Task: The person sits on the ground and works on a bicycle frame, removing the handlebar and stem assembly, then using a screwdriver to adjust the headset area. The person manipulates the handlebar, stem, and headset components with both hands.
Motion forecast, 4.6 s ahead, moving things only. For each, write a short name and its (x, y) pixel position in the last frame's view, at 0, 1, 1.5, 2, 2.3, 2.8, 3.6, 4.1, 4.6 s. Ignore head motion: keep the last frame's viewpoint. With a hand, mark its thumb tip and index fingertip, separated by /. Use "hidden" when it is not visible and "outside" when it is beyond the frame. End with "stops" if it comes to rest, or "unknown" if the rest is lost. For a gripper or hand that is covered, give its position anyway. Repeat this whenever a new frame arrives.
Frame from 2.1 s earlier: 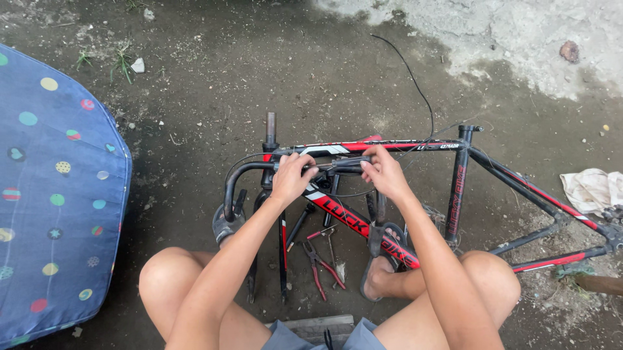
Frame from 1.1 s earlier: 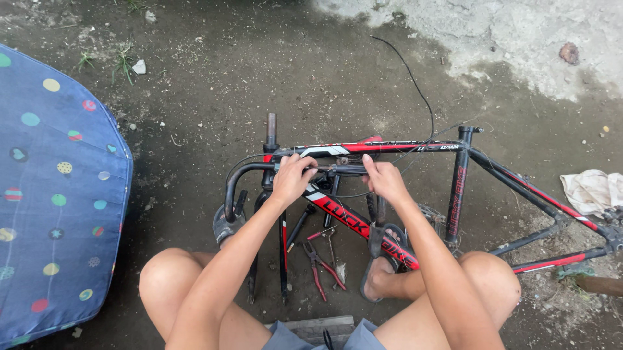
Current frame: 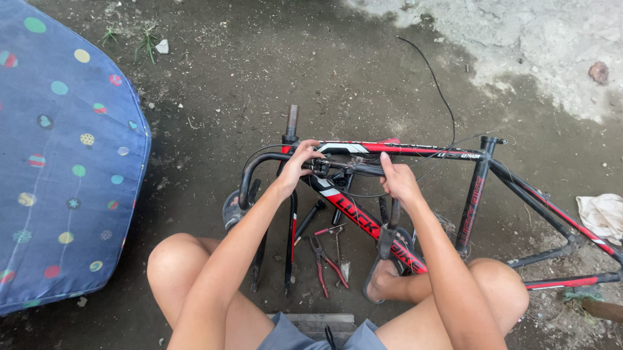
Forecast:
black-handled screwdriver: (364, 168) (386, 191) (366, 207) (348, 227) (361, 221) (360, 178) (349, 191) (355, 194) (353, 200)
left hand: (307, 150)/(317, 145) (307, 147)/(320, 146) (310, 163)/(320, 143) (263, 172)/(248, 165) (254, 182)/(244, 164) (255, 181)/(244, 163) (257, 182)/(250, 165) stops
right hand: (384, 158)/(383, 181) (400, 208)/(391, 196) (366, 217)/(374, 216) (343, 236)/(351, 238) (359, 232)/(369, 220) (361, 191)/(368, 178) (358, 213)/(358, 195) (357, 212)/(362, 198) (350, 205)/(360, 195)

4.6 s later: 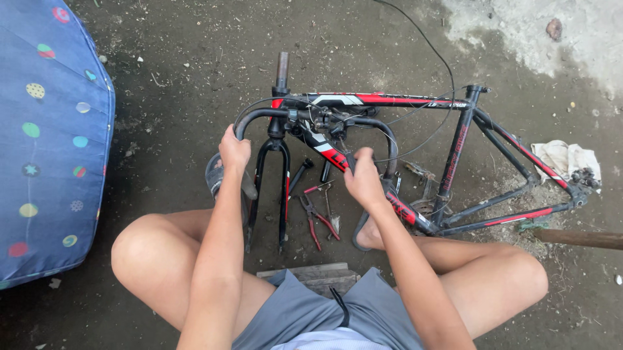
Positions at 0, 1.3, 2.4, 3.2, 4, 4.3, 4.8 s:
right hand: (348, 165)/(358, 155) (350, 155)/(354, 164) (349, 157)/(342, 177) (347, 159)/(359, 163) (348, 167)/(362, 162) (351, 161)/(339, 179) (349, 162)/(351, 175)

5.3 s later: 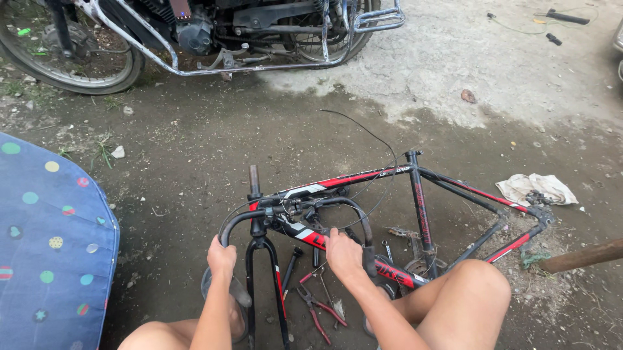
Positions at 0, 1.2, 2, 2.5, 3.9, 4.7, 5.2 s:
black-handled screwdriver: (324, 231) (324, 235) (321, 233) (294, 246) (288, 250) (280, 244) (287, 250)
right hand: (326, 239)/(335, 237) (324, 235)/(332, 235) (326, 233)/(331, 241) (293, 255)/(299, 248) (285, 250)/(284, 250) (279, 254)/(287, 247) (285, 258)/(291, 252)

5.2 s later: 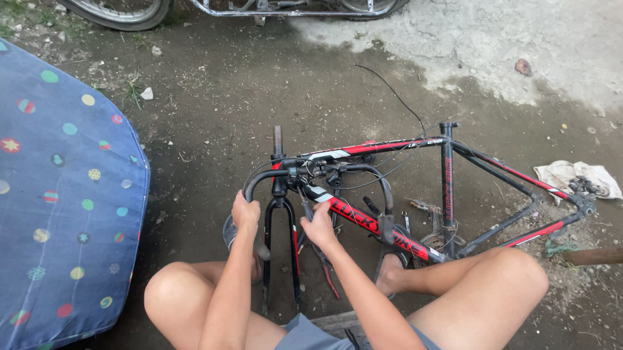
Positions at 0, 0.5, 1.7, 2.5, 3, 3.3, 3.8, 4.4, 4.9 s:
black-handled screwdriver: (308, 210) (308, 209) (306, 204) (307, 210) (305, 209) (307, 204) (307, 208) (300, 212) (297, 216)
right hand: (305, 217)/(312, 212) (303, 214)/(313, 207) (304, 209)/(308, 206) (313, 206)/(306, 212) (311, 205)/(301, 210) (306, 214)/(314, 208) (304, 214)/(315, 210) (305, 207)/(300, 216) (296, 206)/(287, 214)

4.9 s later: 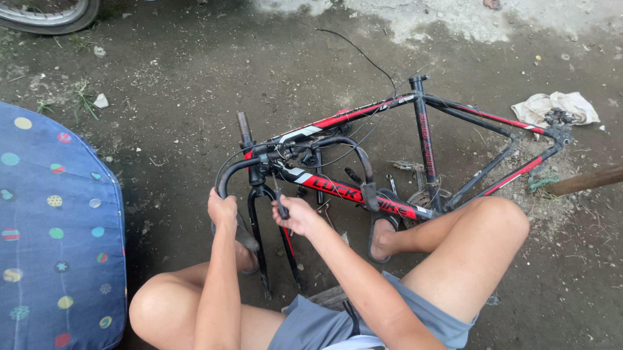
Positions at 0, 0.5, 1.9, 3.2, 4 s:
black-handled screwdriver: (280, 203) (279, 201) (285, 193) (321, 177) (319, 171)
right hand: (277, 193)/(270, 203) (278, 200)/(278, 204) (292, 205)/(296, 195) (324, 189)/(327, 177) (332, 185)/(326, 172)

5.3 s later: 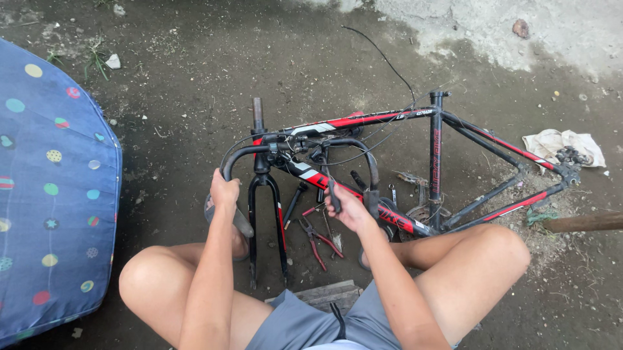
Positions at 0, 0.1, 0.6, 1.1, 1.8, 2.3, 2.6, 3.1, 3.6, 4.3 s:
black-handled screwdriver: (333, 192) (328, 202) (331, 218) (330, 213) (329, 206) (329, 206) (329, 206) (329, 206) (329, 206) hidden
black drop handlebar with cables: (295, 146) (296, 146) (295, 134) (286, 116) (272, 80) stops
black and red bicycle frame: (435, 160) (435, 160) (435, 160) (422, 146) (415, 143) (416, 148) (429, 150) (439, 152) (444, 151) (432, 154)
black bicycle fork: (262, 179) (262, 179) (262, 179) (262, 179) (262, 179) (257, 175) (261, 172) (259, 193) (260, 235) (252, 199)
left hand: (238, 181)/(227, 173) (238, 180)/(227, 173) (230, 166)/(215, 152) (229, 162)/(214, 146) (238, 169)/(231, 159) (277, 202)/(265, 201) (279, 204)/(271, 206) (270, 230)/(264, 233) (267, 277)/(260, 282) (269, 244)/(261, 252)
right hand: (337, 186)/(329, 194) (329, 203)/(324, 207) (327, 220)/(331, 216) (304, 180)/(309, 163) (288, 178)/(293, 162) (289, 166)/(295, 141) (298, 148)/(310, 122) (311, 143)/(322, 121) (312, 145)/(322, 122) (291, 180)/(295, 166)

